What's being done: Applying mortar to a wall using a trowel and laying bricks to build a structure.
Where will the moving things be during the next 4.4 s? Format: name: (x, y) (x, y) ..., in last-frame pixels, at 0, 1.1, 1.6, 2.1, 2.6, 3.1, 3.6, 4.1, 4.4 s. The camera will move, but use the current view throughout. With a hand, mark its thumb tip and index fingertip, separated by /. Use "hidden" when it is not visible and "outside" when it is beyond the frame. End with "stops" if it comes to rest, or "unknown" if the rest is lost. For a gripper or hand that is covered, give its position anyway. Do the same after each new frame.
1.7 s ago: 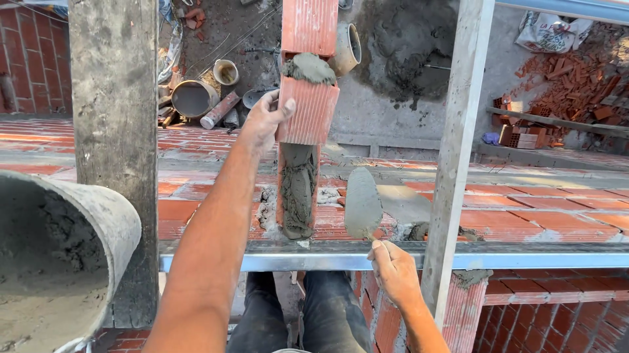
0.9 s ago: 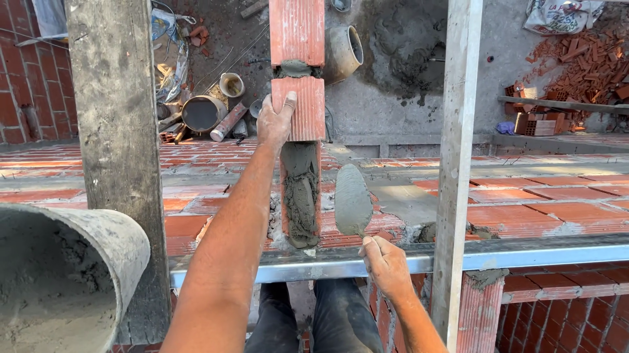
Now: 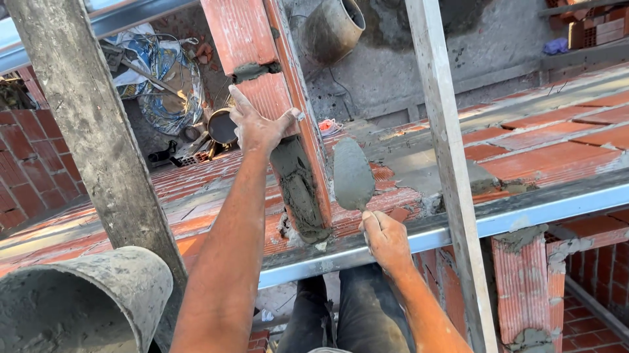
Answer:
steel trowel with wooden handle: (352, 175) (348, 173) (354, 171) (359, 186) (191, 297) outside outside outside outside
grey bucket of mortar: (79, 309) (79, 309) (79, 309) (79, 309) (79, 309) (106, 348) outside outside outside
left hand: (295, 113)/(231, 90) (298, 118)/(233, 93) (299, 117)/(236, 95) (294, 229)/(266, 209) outside outside outside outside outside
right hand: (365, 214)/(363, 233) (364, 210)/(360, 229) (368, 209)/(366, 230) (384, 231)/(375, 227) (242, 334)/(283, 345) outside outside outside outside

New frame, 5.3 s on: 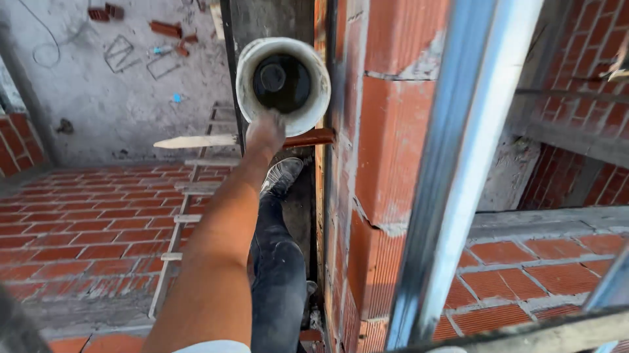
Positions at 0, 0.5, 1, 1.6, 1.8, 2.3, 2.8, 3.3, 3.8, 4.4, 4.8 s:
small translucent plastic cup: (272, 76) (272, 76) (317, 221) outside outside outside outside (323, 245) hidden hidden hidden
left hand: (283, 127)/(277, 122) (275, 102)/(269, 103) (293, 241)/(296, 236) outside outside outside outside (313, 269)/(301, 261) outside outside outside

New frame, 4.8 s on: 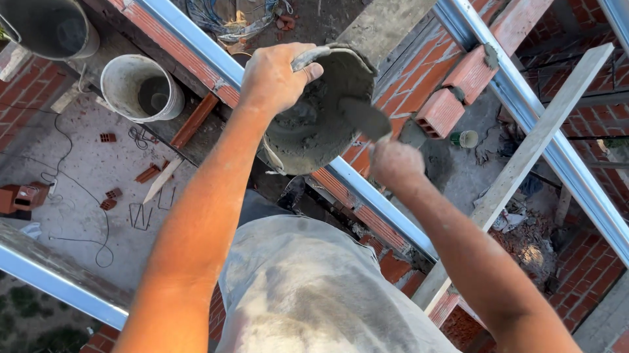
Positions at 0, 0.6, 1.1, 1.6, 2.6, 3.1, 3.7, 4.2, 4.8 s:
steel trowel with wooden handle: (365, 118) (327, 84) (319, 112) (294, 109) (301, 90) (303, 100) (311, 125) (312, 134) (311, 93)
left hand: (322, 69)/(311, 47) (314, 62)/(311, 42) (325, 66)/(324, 44) (305, 58)/(304, 41) (338, 47)/(325, 48) (325, 60)/(315, 46) (331, 77)/(330, 61) (326, 77)/(323, 59) (314, 67)/(306, 52)
right hand: (366, 147)/(379, 158) (330, 119)/(339, 106) (334, 148)/(341, 155) (288, 145)/(301, 150) (310, 131)/(309, 125) (319, 142)/(322, 127) (330, 165)/(326, 159) (316, 159)/(316, 165) (308, 142)/(313, 120)

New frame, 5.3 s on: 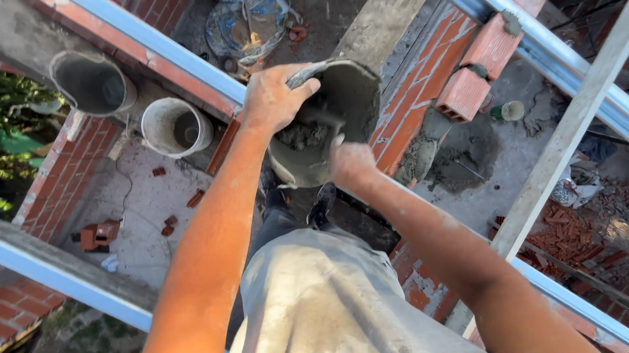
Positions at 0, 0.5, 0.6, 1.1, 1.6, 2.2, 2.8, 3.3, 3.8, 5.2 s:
steel trowel with wooden handle: (319, 118) (314, 148) (296, 152) (333, 133) (332, 105) (316, 148) (349, 117) (327, 99) (320, 137) (367, 145)
grey bucket of mortar: (319, 122) (323, 118) (325, 126) (326, 124) (326, 121) (326, 123) (328, 124) (329, 119) (328, 129) (330, 129)
left hand: (316, 87)/(313, 71) (320, 86)/(315, 71) (321, 85)/(315, 70) (323, 81)/(319, 67) (325, 83)/(312, 65) (326, 85)/(322, 71) (323, 86)/(319, 70) (329, 91)/(323, 76) (325, 87)/(318, 72) (334, 95)/(331, 79)
right hand: (338, 160)/(340, 141) (329, 163)/(320, 170) (319, 156)/(304, 161) (315, 165)/(327, 178) (330, 154)/(339, 156) (326, 163)/(316, 164) (345, 163)/(350, 163) (337, 149)/(333, 127) (342, 161)/(343, 149) (379, 177)/(382, 188)

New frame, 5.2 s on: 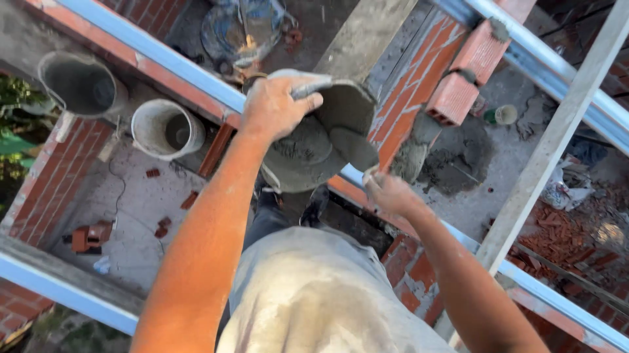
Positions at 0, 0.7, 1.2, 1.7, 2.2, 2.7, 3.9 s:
steel trowel with wooden handle: (354, 148) (303, 150) (304, 99) (297, 98) (317, 106) (310, 135) (329, 124)
grey bucket of mortar: (314, 132) (312, 129) (315, 122) (315, 127) (316, 130) (318, 134) (299, 129)
left hand: (318, 99)/(315, 82) (308, 89)/(298, 76) (304, 72)/(297, 71) (308, 80)/(303, 72) (310, 79)/(305, 72) (322, 89)/(315, 79) (306, 88)/(306, 74)
right hand: (365, 181)/(369, 192) (326, 185)/(338, 185) (319, 161)/(320, 117) (313, 159)/(317, 126) (312, 143)/(314, 139) (319, 177)/(323, 176) (346, 148)/(360, 148)

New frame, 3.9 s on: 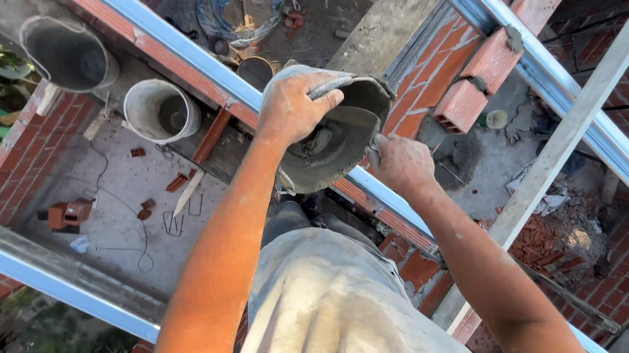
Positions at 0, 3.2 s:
steel trowel with wooden handle: (349, 123) (479, 119)
grey bucket of mortar: (327, 129) (294, 127)
left hand: (341, 88)/(339, 73) (271, 98)/(251, 87)
right hand: (365, 149)/(379, 150) (483, 138)/(477, 148)

